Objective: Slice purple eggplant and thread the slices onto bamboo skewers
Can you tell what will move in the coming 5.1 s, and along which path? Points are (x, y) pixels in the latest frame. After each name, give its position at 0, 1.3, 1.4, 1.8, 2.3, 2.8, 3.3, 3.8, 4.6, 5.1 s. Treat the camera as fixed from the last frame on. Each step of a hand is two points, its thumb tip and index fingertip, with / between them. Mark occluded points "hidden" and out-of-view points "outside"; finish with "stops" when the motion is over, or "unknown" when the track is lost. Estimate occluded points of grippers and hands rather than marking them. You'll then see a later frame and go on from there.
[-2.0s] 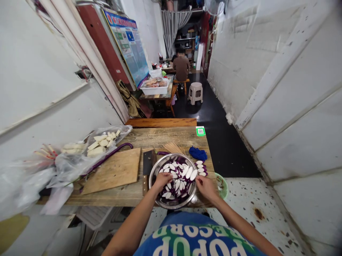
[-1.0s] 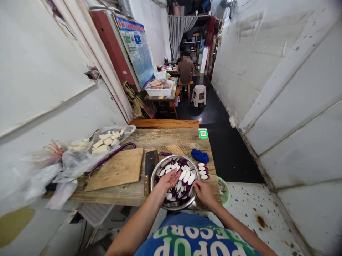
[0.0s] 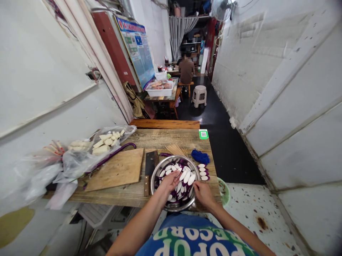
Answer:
left hand: (180, 172)/(178, 171) (175, 170)/(174, 168) (175, 170)/(173, 168) (175, 169)/(175, 168) (177, 170)/(175, 167) (179, 170)/(178, 168) (177, 169)/(176, 169) (176, 170)/(176, 170) (173, 188)/(173, 175) (163, 177)/(165, 171)
right hand: (195, 184)/(193, 190) (195, 183)/(190, 185) (195, 183)/(190, 185) (195, 183)/(191, 186) (195, 182)/(191, 186) (195, 182)/(191, 186) (193, 182)/(187, 184) (190, 182)/(187, 187) (177, 179)/(178, 176) (183, 178)/(185, 175)

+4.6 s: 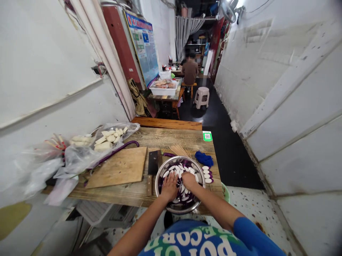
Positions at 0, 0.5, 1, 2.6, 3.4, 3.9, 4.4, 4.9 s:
steel bowl of eggplant slices: (180, 185) (180, 185) (180, 185) (180, 185) (180, 185) (180, 185) (182, 187) (187, 190)
long purple eggplant: (169, 154) (169, 154) (169, 154) (169, 154) (176, 154) (177, 149) (143, 148) (121, 162)
left hand: (178, 188)/(178, 175) (169, 177)/(170, 171) (177, 191)/(177, 182) (175, 193)/(179, 190) (175, 155)/(177, 154) (172, 146)/(176, 146) (131, 151)/(135, 147) (109, 168)/(113, 164)
right hand: (182, 179)/(182, 176) (189, 179)/(190, 176) (215, 180)/(211, 180) (187, 151)/(188, 149) (185, 147)/(186, 146) (197, 170)/(197, 161) (199, 172)/(198, 163) (146, 175)/(147, 168)

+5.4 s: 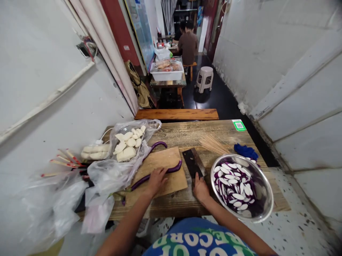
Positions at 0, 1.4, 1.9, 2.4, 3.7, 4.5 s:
long purple eggplant: (155, 175) (146, 182) (149, 179) (149, 180) (145, 182) (146, 181)
cleaver with wooden handle: (194, 167) (183, 167) (186, 164) (185, 165) (177, 163) (175, 166)
left hand: (165, 178)/(167, 169) (170, 174)/(173, 175) (171, 173)/(176, 171) (171, 173)/(175, 172) (166, 174)/(170, 173) (166, 177)/(170, 175)
right hand: (197, 186)/(198, 173) (197, 195)/(194, 193) (197, 192)/(196, 193) (194, 190)/(195, 192) (193, 185)/(195, 187) (190, 184)/(193, 187)

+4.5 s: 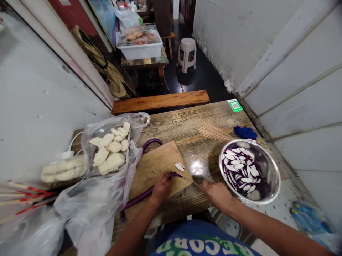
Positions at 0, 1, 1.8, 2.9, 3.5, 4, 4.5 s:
cleaver with wooden handle: (189, 181) (183, 175) (191, 181) (190, 181) (187, 181) (179, 175) (184, 182)
left hand: (170, 182)/(174, 179) (168, 185)/(172, 181) (171, 184)/(174, 180) (171, 185)/(175, 181) (169, 186)/(173, 182) (167, 186)/(168, 178) (176, 194)/(179, 185)
right hand: (202, 187)/(205, 188) (196, 183)/(199, 183) (204, 187)/(207, 188) (203, 187)/(206, 187) (204, 187)/(205, 188) (192, 182)/(195, 181) (205, 192)/(207, 192)

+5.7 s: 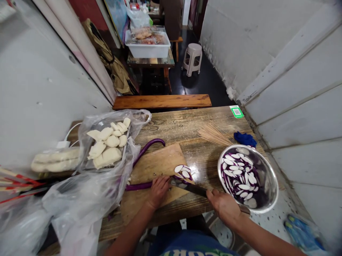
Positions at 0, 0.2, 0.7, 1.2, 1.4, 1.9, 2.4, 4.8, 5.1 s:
long purple eggplant: (147, 186) (153, 191) (158, 179) (159, 174) (158, 172) (159, 171) (158, 171) (150, 171) (149, 171)
cleaver with wooden handle: (191, 188) (196, 189) (202, 185) (195, 191) (193, 193) (195, 192) (195, 191) hidden (182, 186)
left hand: (169, 185)/(172, 181) (175, 193)/(180, 185) (178, 192)/(184, 188) (175, 185)/(179, 182) (174, 184)/(178, 183) (174, 182)/(178, 181) (173, 182)/(177, 181) (162, 182)/(168, 178) (161, 183)/(166, 181)
right hand: (216, 198)/(210, 197) (211, 199)/(213, 200) (219, 201)/(219, 202) unknown

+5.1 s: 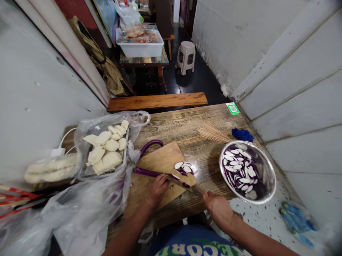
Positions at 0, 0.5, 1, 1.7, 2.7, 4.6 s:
cleaver with wooden handle: (186, 186) hidden hidden (182, 177) (177, 177) hidden
left hand: (165, 185)/(170, 182) (167, 185)/(172, 181) (165, 185)/(170, 182) (162, 182)/(168, 177) (167, 183)/(172, 179) (159, 182)/(164, 177)

